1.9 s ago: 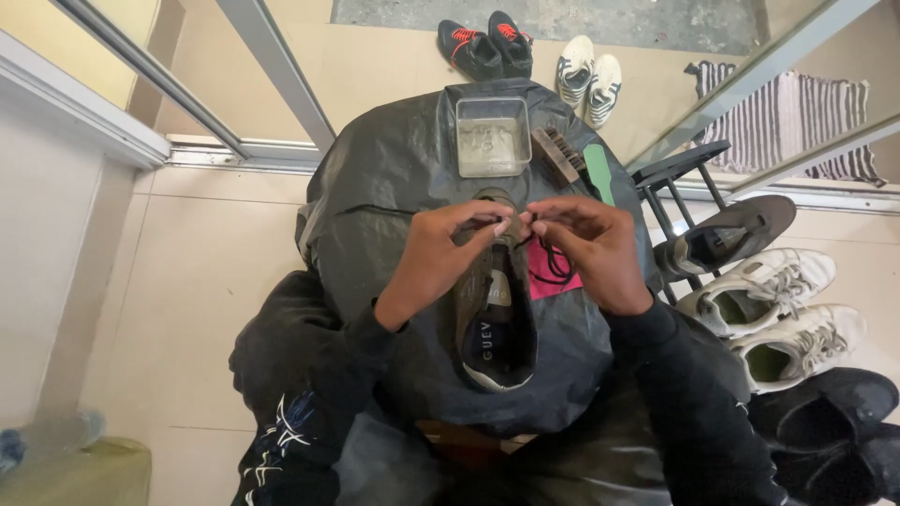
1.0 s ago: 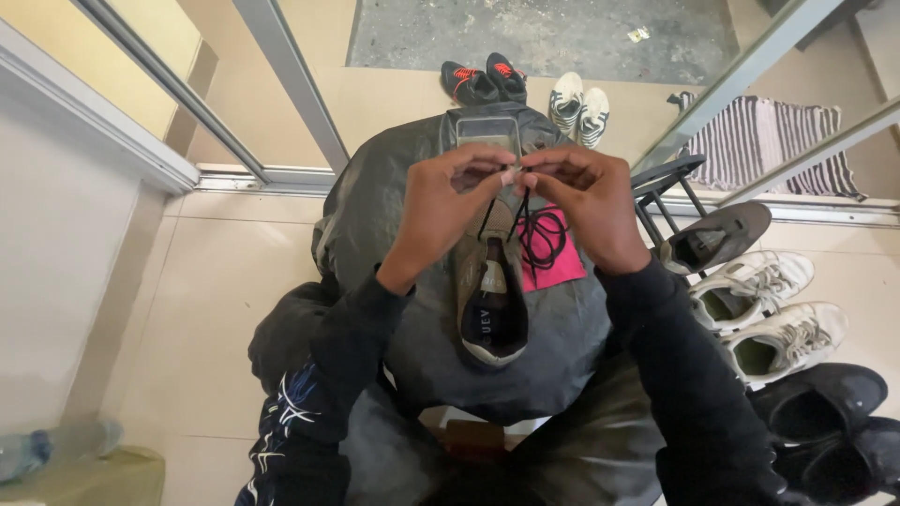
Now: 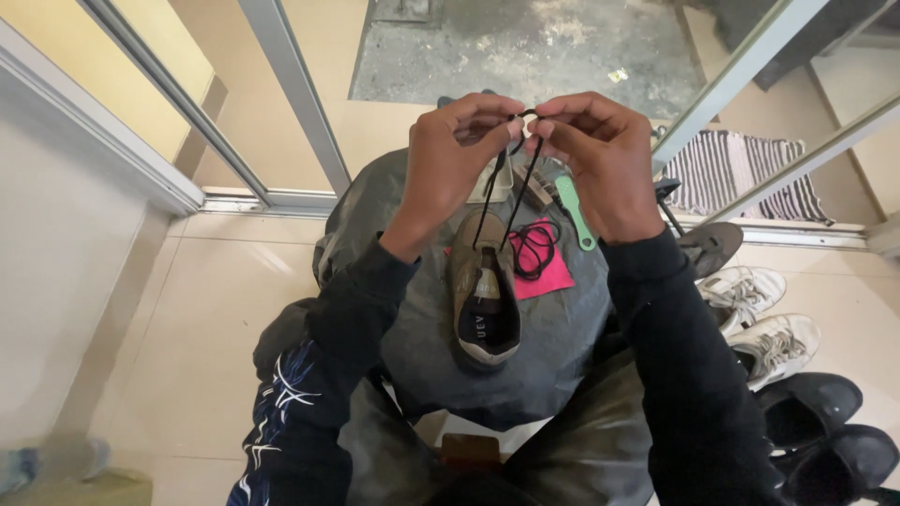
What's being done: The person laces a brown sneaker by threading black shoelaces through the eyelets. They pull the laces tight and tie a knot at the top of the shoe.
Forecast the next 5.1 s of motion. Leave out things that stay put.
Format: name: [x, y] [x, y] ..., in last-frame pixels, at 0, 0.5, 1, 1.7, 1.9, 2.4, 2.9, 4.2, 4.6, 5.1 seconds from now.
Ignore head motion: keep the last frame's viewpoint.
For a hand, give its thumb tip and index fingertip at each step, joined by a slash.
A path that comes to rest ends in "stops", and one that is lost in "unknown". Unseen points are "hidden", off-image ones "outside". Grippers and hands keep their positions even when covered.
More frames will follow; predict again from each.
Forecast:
black shoelace: [517, 201] [551, 193] [576, 215] [596, 232] [548, 300] [449, 257] [414, 234] [451, 240] [460, 237] [550, 197]
left hand: [517, 131]/[521, 111] [564, 67]/[563, 47] [600, 50]/[599, 26] [628, 42]/[620, 10] [527, 41]/[524, 4] [407, 208]/[412, 176] [468, 252]/[469, 250] [405, 238]/[417, 232] [466, 174]/[467, 165] [557, 62]/[554, 51]
right hand: [544, 129]/[541, 112] [613, 63]/[611, 43] [668, 40]/[683, 11] [723, 29]/outside [681, 83]/[727, 50] [512, 242]/[503, 230] [481, 262]/[477, 247] [511, 230]/[506, 216] [516, 199]/[516, 188] [592, 71]/[590, 66]

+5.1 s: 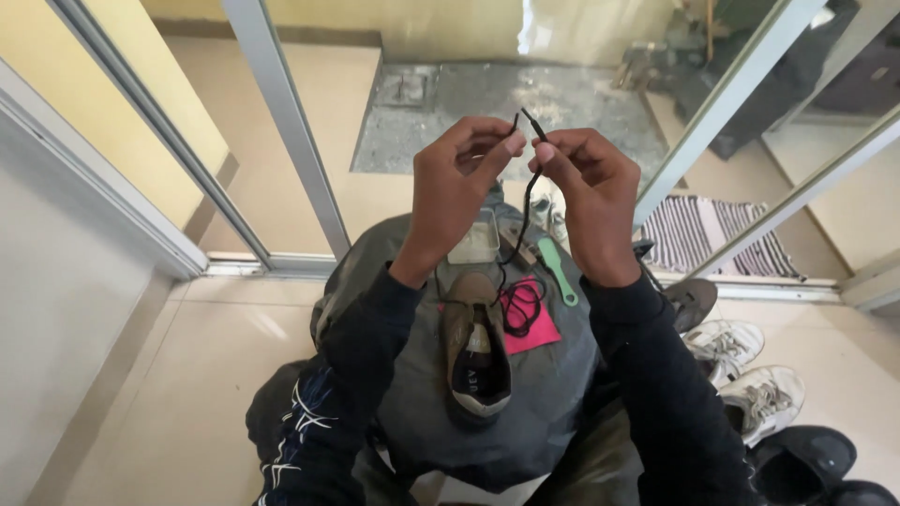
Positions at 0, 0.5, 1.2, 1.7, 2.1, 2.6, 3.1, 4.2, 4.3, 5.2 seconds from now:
black shoelace: [517, 242] [530, 263] [465, 293] [482, 291] [484, 284] [490, 274] [493, 280] [525, 271] [526, 270] [526, 279]
left hand: [512, 140]/[511, 131] [581, 96]/[576, 75] [479, 203]/[489, 203] [471, 293]/[479, 282] [467, 280]/[479, 275] [465, 280]/[478, 275] [466, 244]/[461, 218] [560, 104]/[566, 80] [562, 105]/[568, 80] [566, 92]/[565, 73]
right hand: [541, 144]/[540, 141] [580, 106]/[585, 106] [543, 193]/[527, 197] [488, 295]/[489, 289] [487, 287]/[489, 286] [495, 281]/[496, 279] [505, 246]/[505, 233] [576, 98]/[571, 83] [576, 96]/[576, 83] [589, 82]/[593, 77]

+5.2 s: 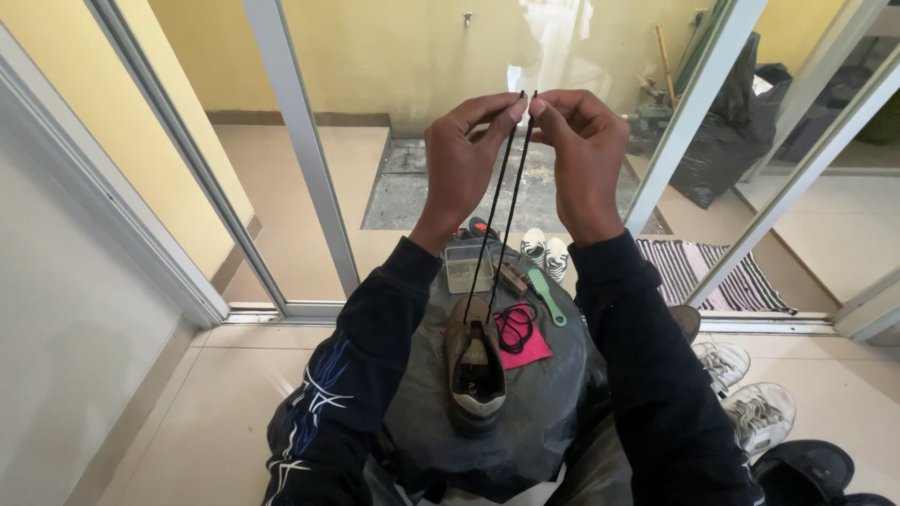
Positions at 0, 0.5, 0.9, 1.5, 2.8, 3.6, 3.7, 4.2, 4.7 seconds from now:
black shoelace: [503, 243] [451, 302] [464, 293] [453, 303] [452, 299] [451, 301] [451, 302] [453, 301] [431, 293]
left hand: [520, 108]/[519, 97] [398, 190]/[399, 186] [426, 275]/[417, 259] [447, 309]/[450, 303] [451, 307]/[452, 303] [445, 302]/[450, 299] [444, 302]/[450, 299] [448, 300]/[450, 300] [403, 271]/[405, 277]
right hand: [535, 101]/[538, 99] [553, 176]/[554, 173] [473, 278]/[470, 270] [462, 313]/[462, 307] [459, 310]/[459, 305] [463, 319]/[466, 311] [464, 318]/[466, 312] [462, 318]/[467, 313] [469, 310]/[466, 296]

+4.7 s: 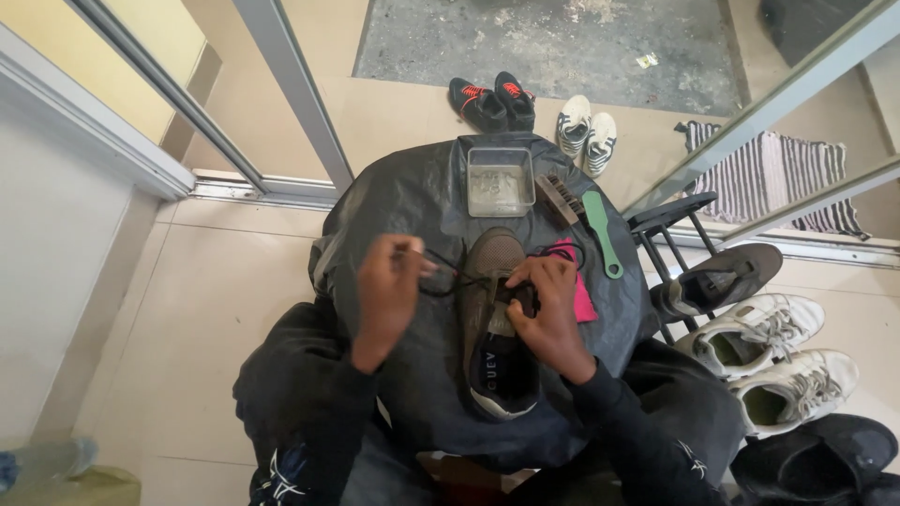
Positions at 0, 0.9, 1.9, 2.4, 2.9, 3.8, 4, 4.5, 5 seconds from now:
black shoelace: [457, 277] [455, 277] [483, 278] [465, 282] [458, 287] [497, 269] [516, 252] [499, 264] [508, 273]
left hand: [415, 243]/[419, 246] [408, 257]/[413, 244] [466, 288]/[485, 259] [437, 268]/[435, 272] [456, 316]/[454, 329] [498, 245]/[499, 229] [521, 286]/[527, 277] [458, 247]/[469, 246] [508, 280]/[510, 250]
right hand: [511, 304]/[508, 288] [523, 299]/[524, 283] [524, 299]/[523, 282] [529, 298]/[529, 280] [528, 298]/[527, 280] [517, 297]/[516, 267] [513, 287]/[525, 247] [542, 273]/[538, 265] [533, 277]/[524, 271]

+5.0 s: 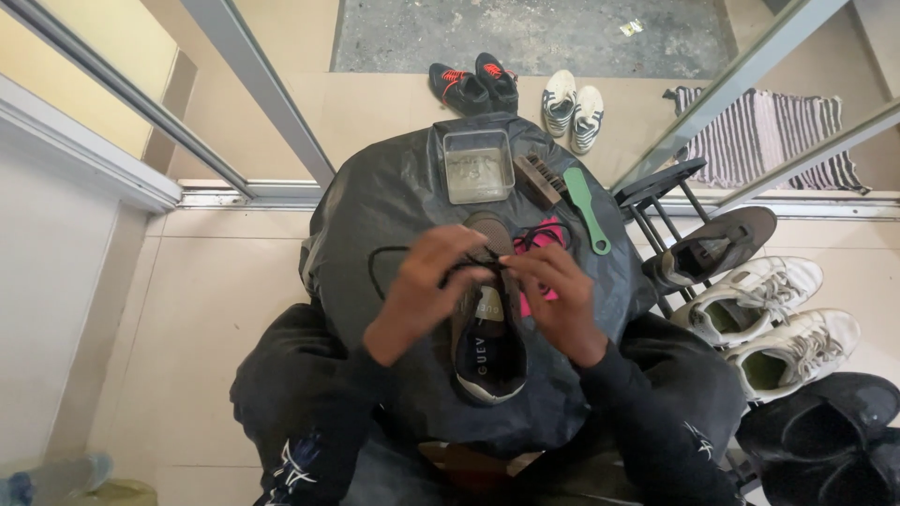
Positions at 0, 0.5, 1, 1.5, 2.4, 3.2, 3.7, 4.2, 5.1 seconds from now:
black shoelace: [488, 263] [466, 244] [486, 267] [437, 252] [477, 261] [475, 265] [443, 252] [481, 266] [494, 263]
left hand: [488, 270]/[487, 239] [400, 222]/[409, 218] [489, 274]/[495, 260] [493, 277]/[501, 276] [499, 273]/[503, 276] [498, 278]/[498, 285] [493, 290]/[492, 285] [497, 288]/[501, 285] [490, 293]/[489, 252]
right hand: [514, 265]/[503, 260] [522, 261]/[517, 255] [503, 274]/[502, 262] [522, 288]/[518, 279] [521, 285]/[517, 276] [516, 284]/[510, 275] [513, 285]/[508, 278] [515, 279]/[508, 270] [510, 273]/[504, 268]

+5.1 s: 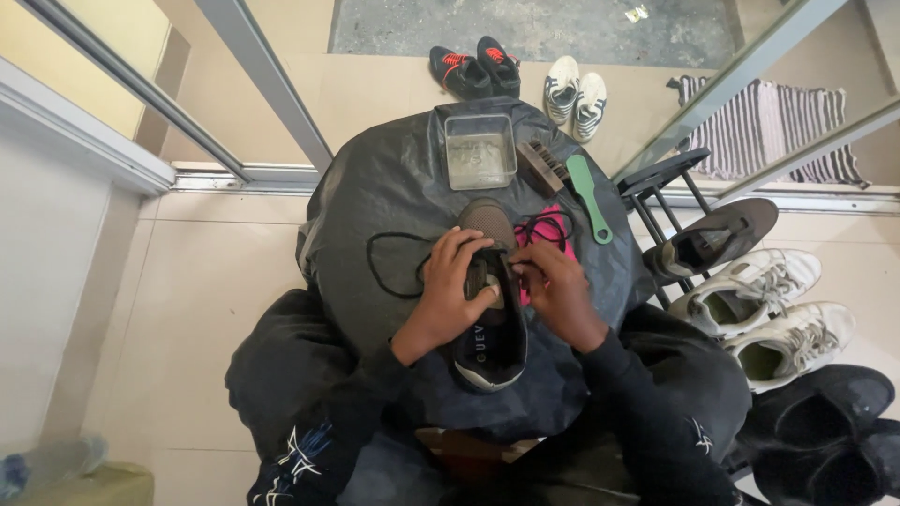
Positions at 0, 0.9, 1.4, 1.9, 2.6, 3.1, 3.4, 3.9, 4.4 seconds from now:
black shoelace: [499, 253] [510, 254] [508, 258] [508, 261] [497, 248] [499, 249] [482, 257] stops
left hand: [495, 283]/[494, 241] [482, 280]/[482, 234] [480, 281]/[471, 224] [480, 279]/[474, 229] [472, 274]/[472, 246] [478, 287]/[469, 266] [464, 276]/[474, 267] [463, 279]/[470, 275] [465, 280]/[472, 276]
right hand: [515, 264]/[509, 259] [577, 249]/[572, 247] [550, 269]/[530, 261] [536, 275]/[524, 253] [569, 258]/[562, 251] [590, 240]/[588, 235] [562, 226]/[562, 226] [494, 273]/[490, 267] [492, 277]/[489, 272]

